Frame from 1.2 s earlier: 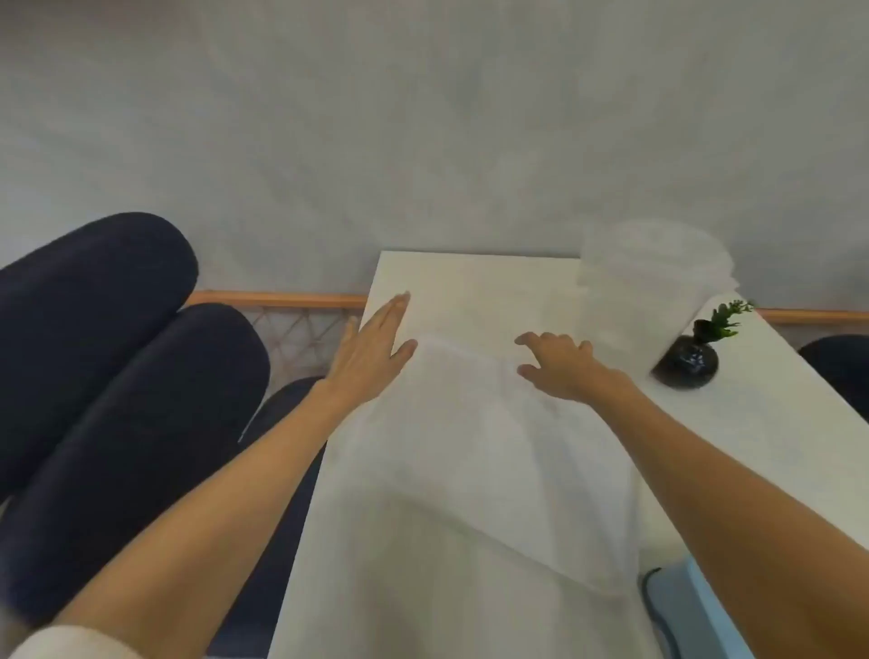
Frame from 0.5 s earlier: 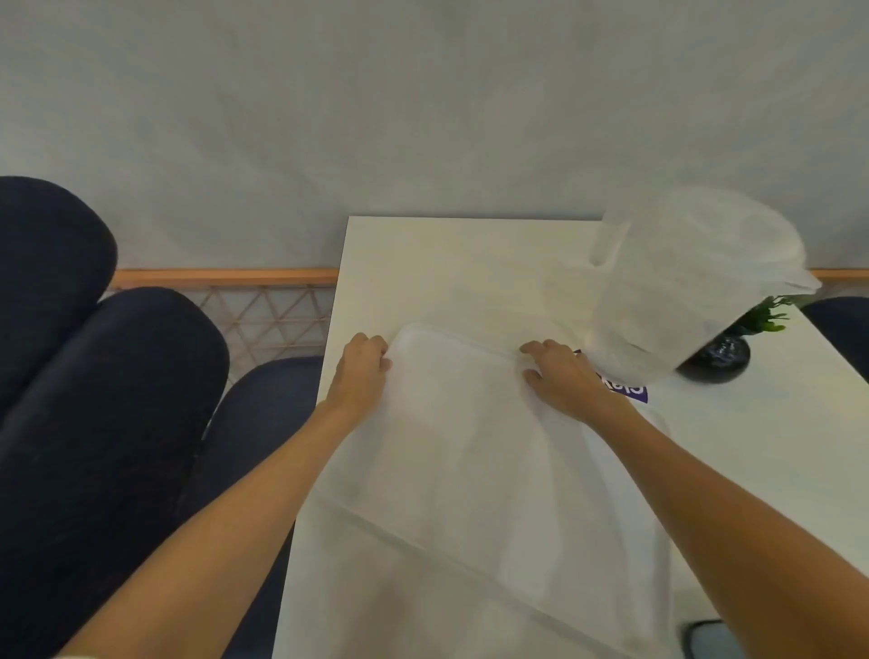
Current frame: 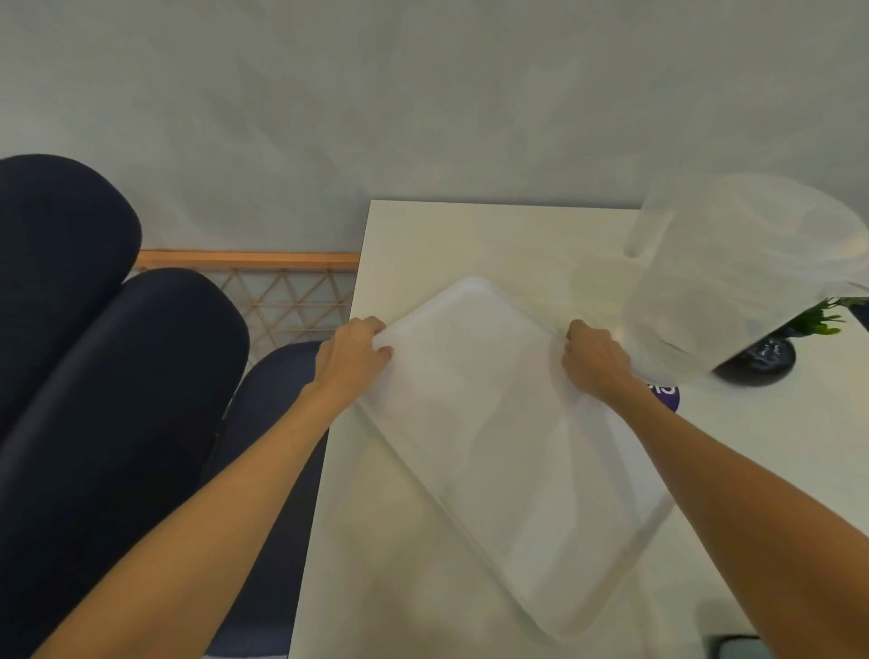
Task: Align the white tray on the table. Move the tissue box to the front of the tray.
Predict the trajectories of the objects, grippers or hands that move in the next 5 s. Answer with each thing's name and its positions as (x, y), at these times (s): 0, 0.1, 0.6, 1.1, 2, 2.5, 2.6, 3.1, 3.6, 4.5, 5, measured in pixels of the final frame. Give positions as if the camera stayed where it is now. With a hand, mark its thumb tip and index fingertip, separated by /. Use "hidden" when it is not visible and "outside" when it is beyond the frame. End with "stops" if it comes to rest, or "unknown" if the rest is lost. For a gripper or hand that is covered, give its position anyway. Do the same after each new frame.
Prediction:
white rectangular tray: (513, 435) (511, 429) (489, 400) (461, 397) (440, 388) stops
light blue tissue box: (741, 650) (741, 650) (741, 650) (741, 650) (741, 650) (741, 650) (741, 650) (741, 650) (784, 616) (511, 283) (458, 213)
left hand: (387, 343)/(381, 326) (379, 348)/(369, 322) (387, 397)/(381, 376) (356, 389)/(360, 371) (413, 373)/(401, 328) (656, 473)/(644, 415) (725, 514)/(717, 459) outside/(774, 658) outside (468, 284)/(457, 235) (405, 179)/(404, 172)
right hand: (579, 348)/(578, 344) (578, 344)/(577, 342) (584, 371)/(593, 364) (565, 382)/(564, 386) (605, 392)/(603, 400) (839, 450)/(815, 438) outside outside outside (635, 286)/(623, 238) (510, 190)/(506, 173)

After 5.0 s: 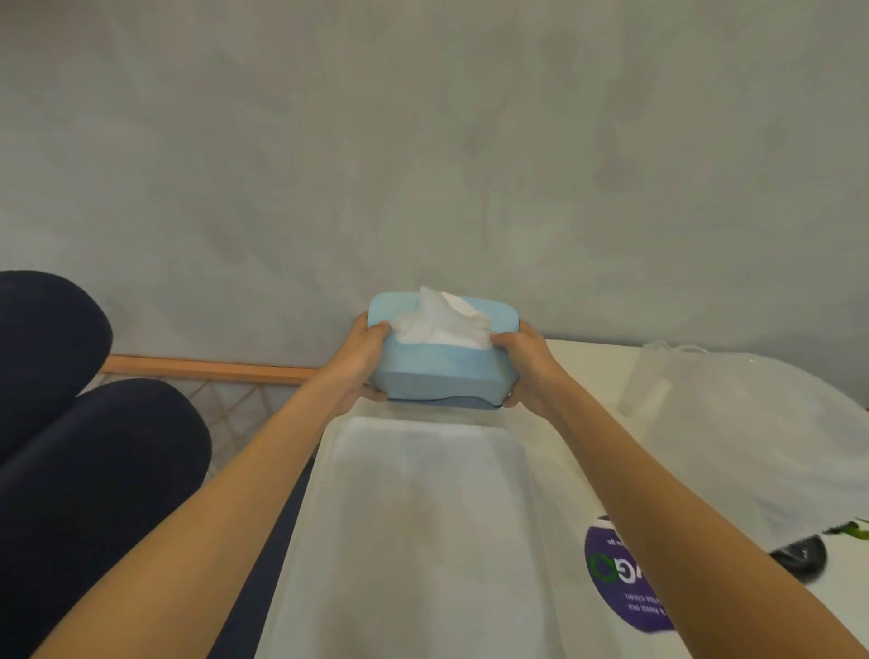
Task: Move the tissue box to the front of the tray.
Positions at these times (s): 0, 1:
left hand: (386, 326)/(387, 314) (365, 308)/(381, 326)
right hand: (496, 343)/(492, 322) (467, 331)/(468, 336)

